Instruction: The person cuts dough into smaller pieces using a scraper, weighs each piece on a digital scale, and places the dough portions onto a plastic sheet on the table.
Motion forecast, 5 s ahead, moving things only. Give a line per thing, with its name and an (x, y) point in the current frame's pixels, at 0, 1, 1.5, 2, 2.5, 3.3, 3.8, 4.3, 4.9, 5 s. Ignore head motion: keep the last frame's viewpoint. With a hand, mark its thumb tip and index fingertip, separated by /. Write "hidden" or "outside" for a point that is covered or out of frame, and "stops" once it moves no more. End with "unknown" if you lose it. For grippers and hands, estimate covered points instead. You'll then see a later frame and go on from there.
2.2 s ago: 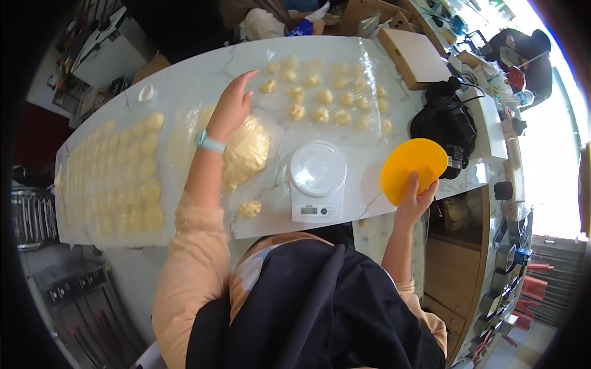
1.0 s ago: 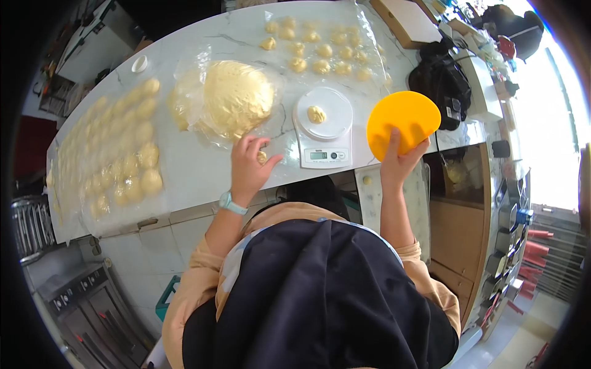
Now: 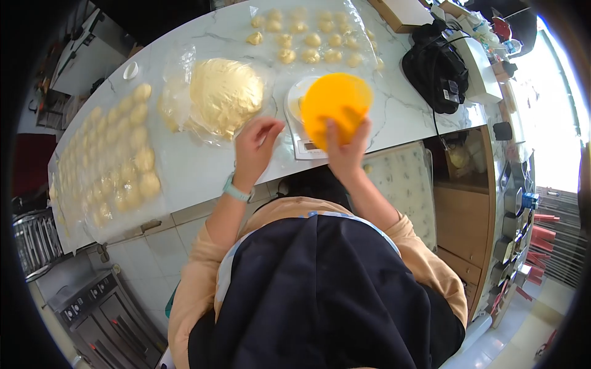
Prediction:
orange plastic dough scraper: (336, 109) (238, 135) (323, 105) (400, 106) (405, 108) (411, 102) (403, 101) (327, 68) (149, 138) (140, 102)
small dough portion: (308, 105) (308, 105) (308, 105) (308, 105) (265, 49) (260, 54) stops
tiny dough scrap: hidden hidden (269, 147) (345, 127) (345, 127) (345, 127) hidden hidden hidden hidden
clear plastic dough wrap: (180, 85) (180, 85) (180, 85) (180, 85) (180, 85) (180, 85) (180, 85) (184, 89) (194, 81) (201, 94)
left hand: (279, 129)/(278, 119) (260, 163)/(255, 157) (270, 148)/(266, 140) (298, 98)/(295, 83) (270, 48)/(263, 46) (304, 64)/(307, 49) (307, 137)/(306, 130) (173, 125)/(170, 124) (162, 98)/(166, 95) (160, 105)/(161, 100)
right hand: (330, 122)/(347, 111) (260, 153)/(251, 133) (320, 120)/(333, 106) (394, 110)/(413, 107) (403, 109)/(418, 108) (409, 104)/(423, 102) (402, 104)/(416, 101) (327, 77)/(343, 64) (165, 139)/(158, 113) (149, 111)/(149, 91)

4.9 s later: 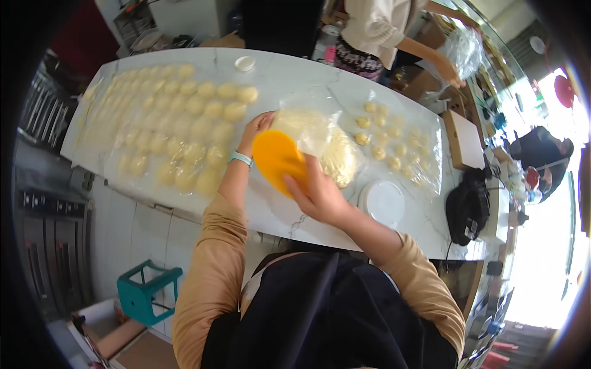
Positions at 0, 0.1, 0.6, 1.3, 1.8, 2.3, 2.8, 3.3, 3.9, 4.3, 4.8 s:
orange plastic dough scraper: (279, 161) (272, 115) (252, 110) (273, 164) (391, 207) (355, 211) (342, 215) (448, 246) (313, 203) (376, 230) (440, 251)
clear plastic dough wrap: (309, 127) (317, 161) stops
elongated dough chunk: hidden hidden (241, 148) (273, 184) (348, 243) (345, 239) hidden hidden (409, 235) stops
small dough portion: hidden hidden hidden hidden hidden hidden (308, 229) (382, 200) stops
left hand: (274, 119)/(275, 117) (270, 124)/(270, 119) (257, 142)/(253, 131) (282, 192)/(271, 170) (333, 239)/(329, 214) (324, 229)/(323, 216) (322, 221)/(319, 214) (382, 219)/(384, 194) (306, 232)/(307, 224) (335, 223)/(334, 216) (370, 204)/(370, 198)
right hand: (293, 174)/(303, 150) (276, 131)/(284, 113) (265, 128)/(262, 108) (284, 175)/(280, 156) (382, 220)/(398, 210) (356, 221)/(367, 203) (338, 227)/(351, 216) (441, 249)/(453, 252) (325, 234)/(322, 211) (369, 242)/(375, 236) (433, 254)/(442, 257)

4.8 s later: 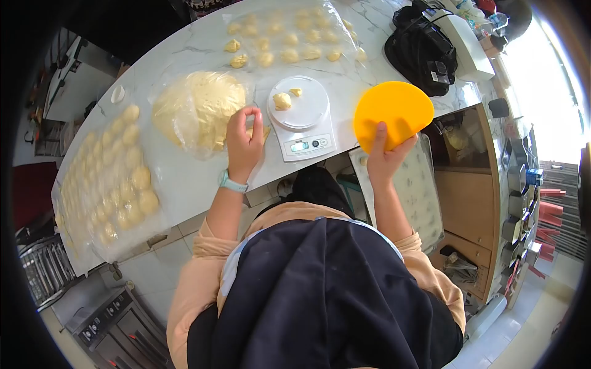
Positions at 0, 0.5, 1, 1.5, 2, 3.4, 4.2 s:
orange plastic dough scraper: (392, 115) (384, 99) (253, 134) (254, 153) (395, 115) (388, 97) (258, 153)
elongated dough chunk: (263, 135) (263, 135) (230, 169) (237, 163) stops
left hand: (264, 117)/(262, 111) (270, 159)/(248, 133) (240, 182)/(230, 176) (244, 182)/(240, 176) (256, 94)/(271, 91) (297, 107)/(294, 94) (266, 174)/(262, 165)
right hand: (382, 124)/(403, 121) (374, 109)/(394, 105) (260, 151)/(265, 125) (261, 170)/(264, 151) (386, 123)/(406, 116) (384, 102)/(400, 101) (268, 175)/(274, 156)

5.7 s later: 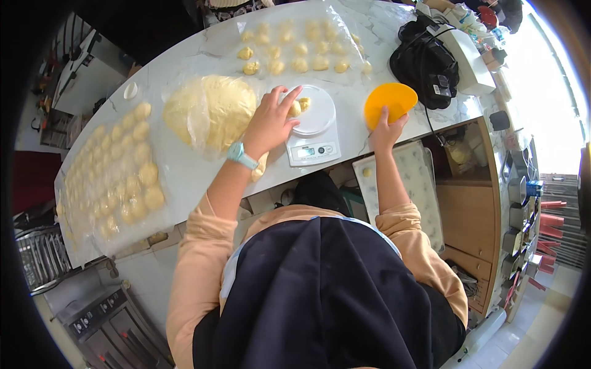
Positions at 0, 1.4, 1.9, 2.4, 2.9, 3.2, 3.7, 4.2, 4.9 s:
orange plastic dough scraper: (390, 105) (236, 146) (254, 157) (372, 109) (391, 112) (392, 109) (243, 151) (268, 140) (405, 123)
elongated dough chunk: (260, 168) (244, 171) (247, 166) (250, 160) (253, 155) (251, 157) (242, 170) (255, 158) (255, 158)
small dough portion: (295, 108) (344, 82) stops
small dough portion: hidden hidden (259, 189) (302, 111) stops
left hand: (299, 115)/(299, 96) (256, 178)/(238, 164) (266, 188)/(257, 184) (284, 102)/(289, 104) (252, 161)/(243, 149) (255, 173)/(243, 164) (244, 183)/(239, 180) (233, 177)/(229, 174) (256, 117)/(258, 108)
right hand: (386, 107)/(401, 106) (254, 155)/(249, 138) (265, 174)/(268, 155) (365, 120)/(384, 111) (385, 120)/(402, 115) (385, 117)/(402, 112) (257, 166)/(256, 144) (274, 160)/(280, 144) (399, 131)/(415, 128)

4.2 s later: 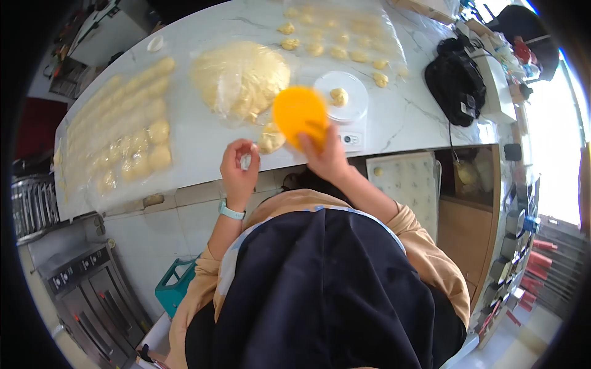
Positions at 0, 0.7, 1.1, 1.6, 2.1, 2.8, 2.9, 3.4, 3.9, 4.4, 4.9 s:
orange plastic dough scraper: (300, 117) (436, 132) (287, 122) (265, 134) (425, 117) (426, 111) (425, 110) (423, 110) (425, 112) (369, 85) (250, 141)
elongated dough chunk: (271, 138) (271, 138) (267, 143) (282, 129) stops
small dough portion: (338, 97) (338, 97) (338, 97) (338, 97) (338, 97) (338, 97) (338, 97) (344, 100) (366, 72) (364, 70) (361, 67)
left hand: (254, 148)/(251, 144) (296, 91)/(299, 82) (269, 154)/(255, 141) (259, 156)/(256, 152) (341, 87)/(346, 90) (295, 101)/(293, 101) (293, 99)/(292, 99) (345, 104)/(353, 95) (365, 72)/(374, 73) (270, 148)/(251, 129) (276, 161)/(269, 146)
right hand: (303, 139)/(312, 124) (430, 138)/(443, 138) (297, 139)/(302, 117) (276, 154)/(280, 135) (416, 124)/(432, 123) (422, 113)/(435, 115) (421, 113)/(435, 115) (421, 114)/(432, 116) (423, 115)/(433, 117) (368, 99)/(377, 85) (271, 155)/(267, 138)

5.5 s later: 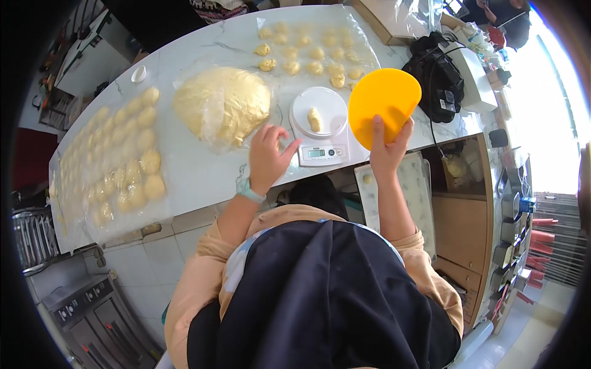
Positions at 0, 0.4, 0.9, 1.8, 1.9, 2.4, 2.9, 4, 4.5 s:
orange plastic dough scraper: (383, 106) (237, 143) (319, 123) (401, 116) (402, 117) (389, 112) (403, 119) (292, 128) (401, 129)
left hand: (299, 142)/(285, 137) (263, 172)/(256, 169) (273, 172)/(272, 166) (279, 110)/(281, 103) (275, 125)/(271, 116) (300, 120)/(300, 109) (270, 140)/(266, 126) (262, 156)/(259, 151) (282, 104)/(289, 98)
right hand: (376, 117)/(392, 109) (259, 154)/(253, 137) (317, 144)/(327, 132) (395, 126)/(407, 123) (394, 127)/(408, 124) (381, 124)/(396, 119) (396, 128)/(409, 125) (294, 153)/(302, 140) (391, 140)/(405, 138)

